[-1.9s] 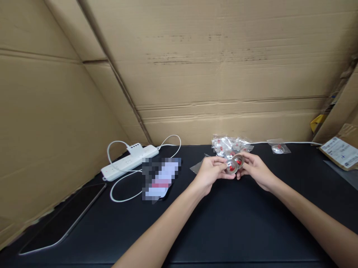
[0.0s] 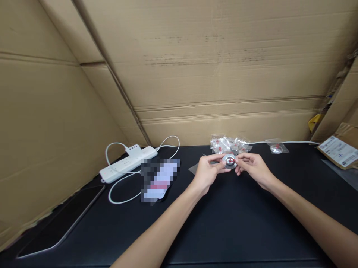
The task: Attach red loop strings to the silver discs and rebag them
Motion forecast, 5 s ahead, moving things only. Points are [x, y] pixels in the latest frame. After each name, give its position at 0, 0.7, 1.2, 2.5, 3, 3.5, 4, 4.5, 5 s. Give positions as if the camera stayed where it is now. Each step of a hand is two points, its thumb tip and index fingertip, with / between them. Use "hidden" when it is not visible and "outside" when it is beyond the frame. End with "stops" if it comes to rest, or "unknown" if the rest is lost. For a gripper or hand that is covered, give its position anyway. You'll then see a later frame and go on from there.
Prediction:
silver disc with red string: [229, 162] [230, 162] [230, 161] [233, 157] [230, 161] [231, 175] [230, 180] [225, 168] [239, 172]
small clear plastic bag: [195, 168] [195, 168] [195, 168] [223, 168] [224, 167] [226, 178] [230, 181] [228, 165] [238, 169]
left hand: [231, 160]/[231, 155] [231, 161]/[230, 156] [231, 162]/[230, 157] [222, 165]/[224, 164] [224, 163]/[227, 163] [236, 173]/[239, 167] [242, 173]/[243, 168] [227, 154]/[229, 151] [233, 160]/[232, 160]
right hand: [234, 159]/[233, 162] [234, 161]/[232, 162] [235, 160]/[233, 161] [238, 157]/[237, 158] [235, 161]/[234, 162] [230, 172]/[230, 176] [232, 178]/[229, 180] [241, 152]/[239, 147] [238, 157]/[240, 158]

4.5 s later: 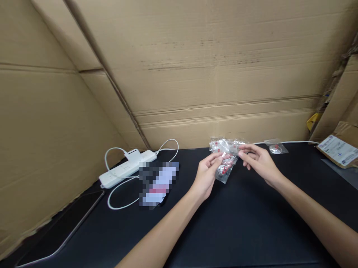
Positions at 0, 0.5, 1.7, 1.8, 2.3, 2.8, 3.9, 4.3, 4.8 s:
silver disc with red string: [223, 170] [238, 174] [234, 172] [236, 173] [234, 173] [235, 176] [231, 172] [227, 167] [277, 143]
small clear plastic bag: [225, 167] [236, 172] [232, 169] [233, 170] [232, 171] [233, 176] [229, 170] [226, 167] [277, 141]
left hand: [225, 157]/[227, 153] [231, 162]/[230, 162] [225, 160]/[226, 159] [226, 161]/[226, 157] [227, 163]/[228, 165] [232, 168]/[232, 172] [224, 162]/[226, 169] [224, 157]/[226, 158] [223, 158]/[224, 161]
right hand: [238, 154]/[238, 149] [236, 159]/[238, 160] [239, 158]/[236, 157] [237, 161]/[235, 157] [237, 161]/[235, 156] [233, 168]/[232, 169] [239, 163]/[237, 162] [232, 171]/[231, 167] [279, 144]/[282, 144]

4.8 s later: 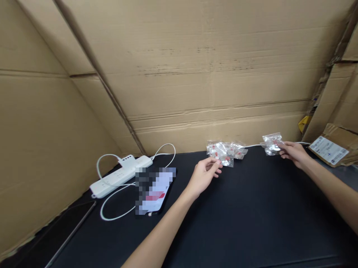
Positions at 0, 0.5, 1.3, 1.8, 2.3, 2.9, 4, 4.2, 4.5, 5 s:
silver disc with red string: [273, 145] [278, 148] [281, 149] stops
small clear plastic bag: [272, 144] [278, 147] [281, 148] stops
small clear plastic bag: [226, 160] [226, 160] [226, 160] [223, 170] [225, 167] [224, 162] [226, 161] [227, 162] [226, 163] [224, 169]
silver disc: [226, 161] [226, 161] [226, 161] [223, 174] [225, 171] [221, 161] [225, 161] [228, 163] [227, 165] [225, 169]
left hand: [222, 162]/[223, 164] [223, 166]/[223, 169] [228, 177]/[227, 161] [220, 168]/[216, 168] [225, 168]/[221, 166] [217, 158]/[215, 155] [218, 158]/[218, 158] [219, 158]/[219, 157] [223, 160]/[220, 156] [221, 162]/[220, 163]
right hand: [274, 146]/[277, 146] [281, 148]/[283, 148] [242, 163]/[238, 158] [230, 177]/[224, 171] [234, 165]/[231, 157] [235, 164]/[231, 161] [233, 162]/[231, 161] [234, 163]/[232, 164] [234, 164]/[233, 165] [229, 170]/[230, 169]

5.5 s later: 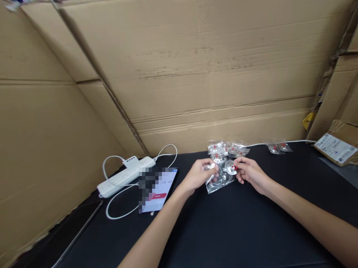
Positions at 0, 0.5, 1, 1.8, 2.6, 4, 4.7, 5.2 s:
small clear plastic bag: [219, 179] [198, 171] [198, 174] [191, 172] stops
red loop string: hidden hidden hidden [224, 170] [223, 174] hidden hidden [229, 194]
red loop string: [235, 167] [239, 165] [238, 167] [235, 168] [236, 172] hidden [234, 173] [239, 186]
left hand: [221, 168]/[218, 170] [193, 170]/[188, 174] [203, 161]/[197, 165] [225, 171]/[224, 174] [222, 175]/[226, 178] [225, 172]/[220, 182] [232, 175]/[225, 183] [226, 171]/[227, 174]
right hand: [233, 163]/[236, 165] [237, 160]/[239, 163] [235, 161]/[238, 165] [234, 162]/[234, 164] [237, 171]/[233, 174] [239, 173]/[237, 177] [236, 174]/[235, 174] [239, 171]/[237, 171]

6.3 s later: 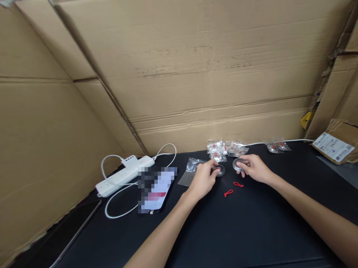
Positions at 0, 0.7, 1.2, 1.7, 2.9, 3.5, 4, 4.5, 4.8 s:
red loop string: [228, 193] [228, 193] [228, 193] [228, 193] [228, 193] [228, 193] [224, 195] [228, 179] [228, 174]
left hand: [218, 169]/[221, 169] [219, 165]/[216, 170] [219, 166]/[217, 167] [220, 165]/[216, 167] [220, 170]/[219, 171] [219, 170]/[217, 175] [218, 169]/[218, 174] [219, 170]/[219, 176] [225, 172]/[226, 176]
right hand: [236, 163]/[238, 169] [234, 162]/[237, 169] [235, 163]/[238, 163] [236, 160]/[240, 161] [238, 164]/[242, 170] [236, 167]/[236, 168] [225, 196]/[225, 197] [228, 180]/[229, 182] [229, 175]/[227, 175]

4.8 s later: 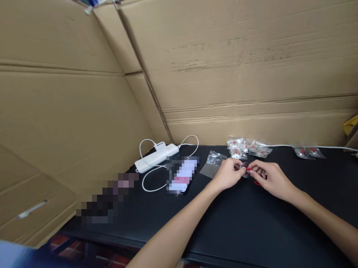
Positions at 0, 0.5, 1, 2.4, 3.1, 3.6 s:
silver disc: [245, 170] [249, 171] [248, 166] [249, 166] [248, 164] [252, 163]
left hand: [245, 169]/[246, 173] [249, 169]/[251, 174] [251, 167]/[252, 169] [251, 167]/[253, 166] [249, 164]/[248, 165] [247, 163]/[243, 164]
right hand: [251, 172]/[248, 172] [253, 169]/[247, 167] [253, 166]/[249, 166] [253, 165]/[251, 167] [250, 171]/[248, 156] [251, 171]/[249, 158]

